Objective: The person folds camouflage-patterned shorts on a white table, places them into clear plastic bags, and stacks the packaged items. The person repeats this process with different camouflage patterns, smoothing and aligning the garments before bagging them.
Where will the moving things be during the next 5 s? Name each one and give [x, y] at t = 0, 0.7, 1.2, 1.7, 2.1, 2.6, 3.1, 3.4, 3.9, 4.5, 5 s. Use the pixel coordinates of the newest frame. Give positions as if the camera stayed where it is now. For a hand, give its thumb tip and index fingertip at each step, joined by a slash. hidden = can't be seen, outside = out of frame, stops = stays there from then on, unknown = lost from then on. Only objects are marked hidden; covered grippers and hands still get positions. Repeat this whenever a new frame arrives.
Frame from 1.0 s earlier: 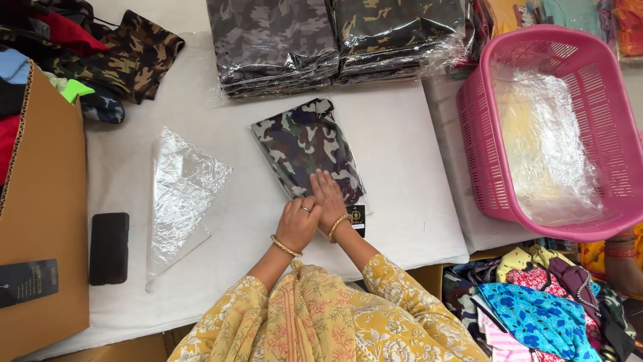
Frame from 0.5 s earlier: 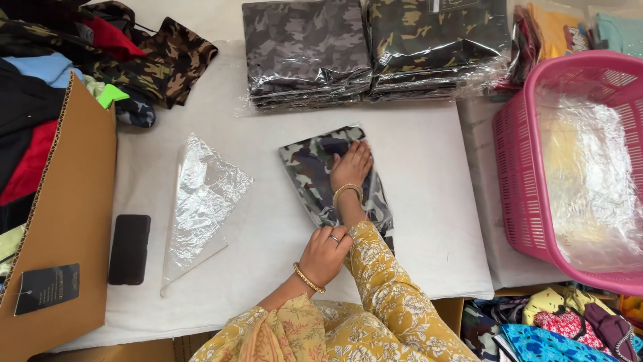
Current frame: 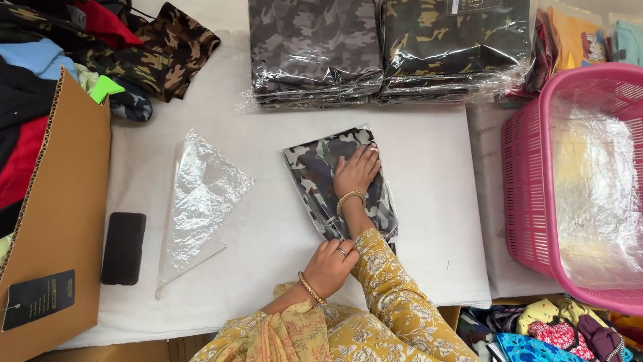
blue-green camouflage shorts: [340, 186] [339, 186] [336, 187] [336, 186] [335, 185] [339, 188] [339, 186] [335, 189] [334, 185] [330, 223] [427, 301]
clear plastic bag: [340, 187] [338, 183] [333, 184] [333, 184] [333, 184] [337, 190] [341, 195] [340, 204] [339, 206] [323, 222] [305, 209]
left hand: [349, 259]/[354, 254] [349, 260]/[355, 255] [349, 259]/[354, 255] [349, 259]/[354, 256] [348, 260]/[353, 256] [346, 258]/[352, 252] [343, 268]/[331, 227] [313, 250]/[310, 214] [314, 247]/[296, 215] [289, 185]/[282, 186] [257, 165]/[257, 166]
right hand: [345, 158]/[365, 144] [340, 153]/[356, 135] [343, 152]/[355, 139] [342, 151]/[360, 136] [344, 153]/[355, 135] [337, 154]/[360, 135] [361, 210]/[380, 188] [351, 237]/[366, 216] [338, 243]/[330, 212] [358, 267]/[343, 259] [500, 309]/[492, 299]

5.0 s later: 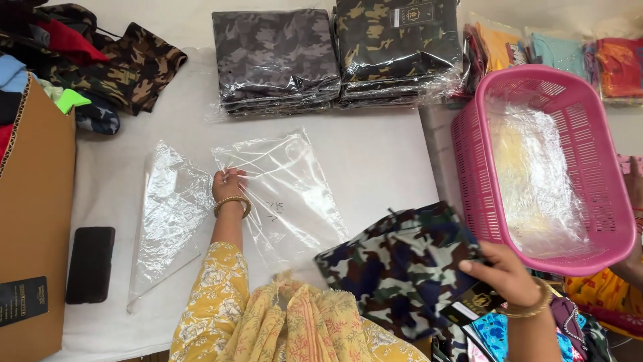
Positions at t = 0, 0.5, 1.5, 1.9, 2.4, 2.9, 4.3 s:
blue-green camouflage shorts: [402, 271] [326, 206] [312, 213] [306, 201] [305, 201] [294, 203] [259, 195]
left hand: [234, 168]/[233, 170] [266, 208]/[287, 210] [276, 218]/[274, 209] [203, 215]/[201, 205] [298, 249]/[306, 240] [306, 229]/[307, 220] [311, 235]/[311, 215]
right hand: [464, 267]/[456, 261] [298, 231]/[305, 212] [309, 210]/[306, 200] [416, 186]/[413, 179] [328, 223]/[325, 213] [359, 186]/[359, 181] [299, 176]/[305, 165]

